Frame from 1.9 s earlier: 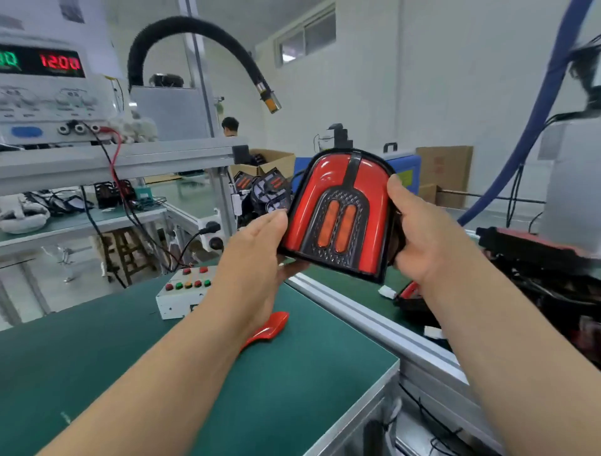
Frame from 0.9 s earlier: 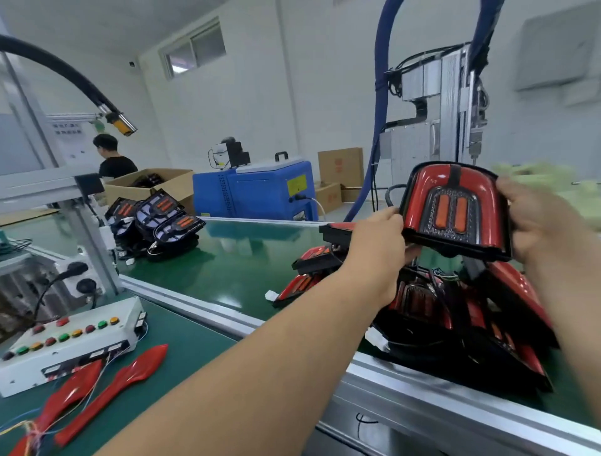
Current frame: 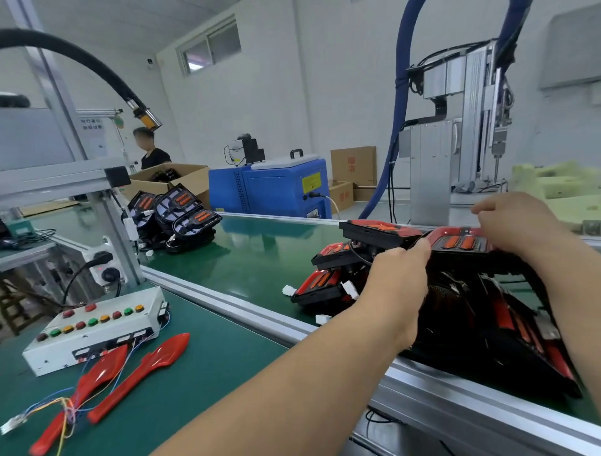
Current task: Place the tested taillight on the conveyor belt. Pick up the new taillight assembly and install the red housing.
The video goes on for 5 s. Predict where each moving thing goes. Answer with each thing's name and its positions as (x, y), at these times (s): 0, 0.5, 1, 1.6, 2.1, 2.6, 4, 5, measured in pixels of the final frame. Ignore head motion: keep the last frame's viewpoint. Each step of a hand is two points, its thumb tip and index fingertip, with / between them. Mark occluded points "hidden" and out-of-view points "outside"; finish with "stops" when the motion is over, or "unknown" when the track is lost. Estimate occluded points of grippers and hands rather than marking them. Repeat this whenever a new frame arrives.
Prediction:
red and black taillight: (460, 246) (415, 254) (415, 254) hidden hidden hidden hidden hidden
left hand: (426, 247)/(426, 259) (377, 250)/(379, 262) (261, 245)/(274, 247) (69, 295)/(97, 289) outside outside outside outside
right hand: (489, 223)/(471, 214) (460, 212)/(457, 214) (280, 221)/(280, 211) (71, 289)/(79, 272) outside outside outside outside

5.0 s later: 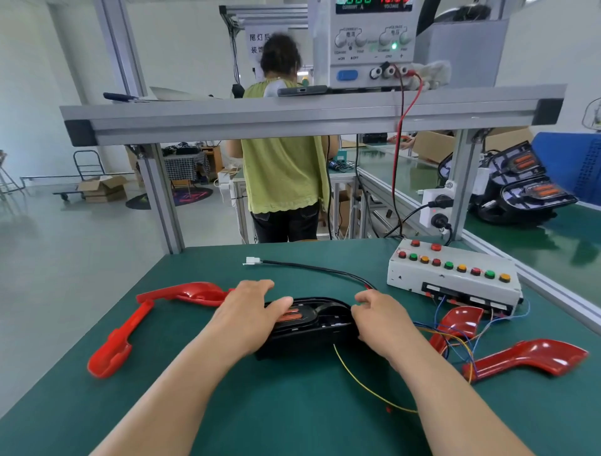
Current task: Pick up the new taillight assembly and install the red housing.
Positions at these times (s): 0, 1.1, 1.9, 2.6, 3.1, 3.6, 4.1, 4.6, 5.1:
black taillight assembly with cable: (305, 324) (301, 320) (301, 320) (300, 328) (301, 333) (307, 337) stops
curved red housing piece: (188, 292) (203, 298) (229, 260) (297, 288) (300, 290) (307, 295) stops
left hand: (290, 293)/(274, 277) (171, 301)/(182, 289) (214, 272)/(228, 264) (273, 287)/(288, 270) (276, 290)/(292, 278) (287, 293)/(302, 279) (280, 291)/(295, 276) (281, 293)/(294, 282) (284, 298)/(301, 289)
right hand: (355, 306)/(353, 292) (363, 324)/(337, 310) (352, 316)/(332, 299) (350, 314)/(319, 286) (333, 298)/(316, 291) (322, 292)/(322, 297) (349, 278)/(328, 294) (349, 278)/(331, 292) (332, 271)/(322, 293)

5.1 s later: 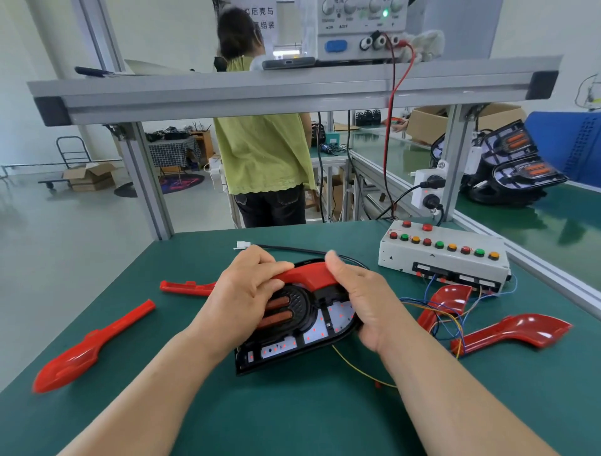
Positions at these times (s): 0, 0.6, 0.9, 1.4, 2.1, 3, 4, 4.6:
black taillight assembly with cable: (296, 316) (297, 316) (298, 315) (303, 306) (301, 305) (276, 312) (292, 313) (308, 314)
curved red housing piece: (300, 275) (304, 276) (300, 276) (297, 271) (297, 271) (281, 285) (292, 285) (318, 287)
curved red housing piece: (445, 304) (445, 304) (445, 304) (445, 304) (445, 304) (432, 313) (393, 239) (313, 269)
left hand: (273, 280)/(290, 271) (275, 281)/(293, 266) (276, 281)/(291, 264) (258, 264)/(286, 277) (260, 268)/(278, 279) (247, 264)/(252, 290) (248, 258)/(254, 269) (297, 276)/(309, 271)
right hand: (322, 251)/(312, 274) (338, 250)/(319, 277) (312, 278)/(318, 275) (323, 274)/(323, 272) (322, 272)/(324, 270) (463, 292)/(438, 274) (420, 237)/(406, 224) (335, 270)/(333, 247)

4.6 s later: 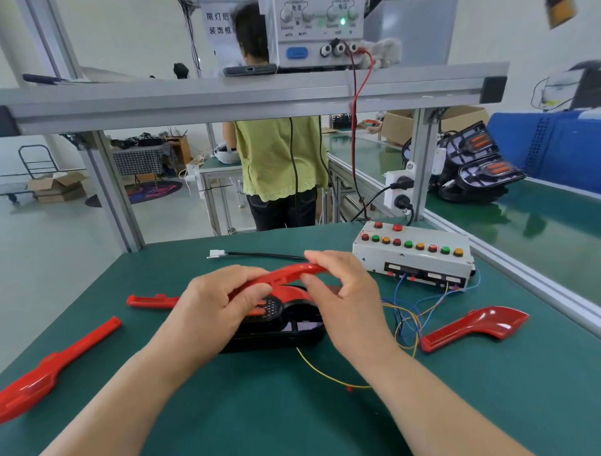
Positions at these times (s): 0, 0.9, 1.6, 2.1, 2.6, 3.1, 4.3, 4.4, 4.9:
black taillight assembly with cable: (277, 322) (268, 302) (279, 299) (284, 294) (290, 293) (291, 293) (297, 278) stops
curved red housing piece: (286, 293) (272, 271) (288, 268) (289, 266) (290, 266) (291, 267) (301, 250) stops
curved red housing piece: (277, 276) (224, 255) (288, 302) (293, 303) (302, 306) (303, 307) (295, 302) stops
left hand: (265, 284)/(276, 278) (222, 272)/(228, 260) (268, 315)/(285, 289) (277, 315)/(286, 289) (282, 320)/(293, 294) (283, 322)/(294, 299) (259, 291)/(277, 295) stops
right hand: (303, 276)/(300, 252) (309, 280)/(304, 285) (331, 270)/(308, 280) (336, 270)/(310, 280) (337, 270)/(311, 282) (337, 269)/(311, 280) (320, 277)/(319, 261) stops

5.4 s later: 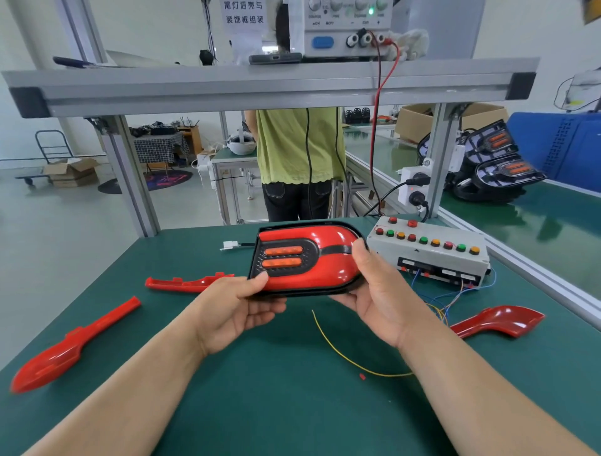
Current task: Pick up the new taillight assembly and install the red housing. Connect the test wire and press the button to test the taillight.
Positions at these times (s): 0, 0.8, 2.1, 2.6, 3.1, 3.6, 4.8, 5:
black taillight assembly with cable: (306, 260) (285, 270) (293, 345) stops
curved red housing piece: (308, 234) (285, 248) (300, 316) stops
curved red housing piece: (310, 278) (292, 277) (299, 353) stops
colored test wires with white connector: (436, 311) (400, 294) (433, 340) (389, 278) (381, 267) (357, 280) (337, 282) (332, 287)
left hand: (269, 277)/(283, 287) (253, 277)/(259, 283) (236, 256)/(237, 271) (245, 259)/(252, 254) (276, 252)/(295, 255) (239, 241)/(269, 241) (310, 280)/(313, 276) (306, 286)/(311, 277)
right hand: (349, 243)/(330, 248) (406, 299)/(390, 285) (369, 316)/(362, 319) (374, 283)/(377, 273) (364, 273)/(372, 268) (341, 284)/(343, 282) (331, 293)/(333, 283) (327, 297)/(330, 288)

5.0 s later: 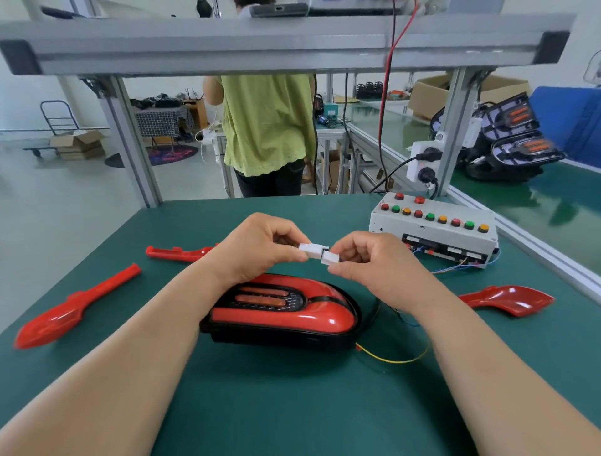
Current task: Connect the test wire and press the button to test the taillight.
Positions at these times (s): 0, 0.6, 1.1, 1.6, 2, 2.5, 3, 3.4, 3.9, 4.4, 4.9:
black taillight assembly with cable: (280, 310) (280, 310) (280, 310) (280, 310) (280, 310) (280, 310) (293, 311) stops
curved red housing piece: (291, 283) (291, 283) (291, 283) (291, 283) (291, 283) (291, 283) (298, 284) (307, 283) (299, 283) (306, 284) (306, 284)
curved red housing piece: (286, 319) (286, 319) (286, 319) (286, 319) (286, 319) (286, 319) (298, 317) stops
colored test wires with white connector: (332, 259) (332, 256) (329, 252) (329, 264) (332, 248) (338, 255) (365, 276) stops
left hand: (306, 258)/(311, 248) (322, 256)/(324, 253) (317, 259)/(316, 247) (321, 273)/(324, 260) (307, 247)/(316, 238) (307, 240)/(316, 239) (264, 244)/(276, 274) (268, 239)/(283, 270) stops
right hand: (326, 270)/(330, 260) (331, 258)/(331, 258) (331, 252)/(328, 258) (327, 267)/(329, 270) (330, 251)/(330, 233) (332, 254)/(335, 247) (351, 234)/(349, 245) (356, 224)/(371, 234) (348, 225)/(376, 228) (389, 221)/(405, 195) (393, 228)/(413, 204)

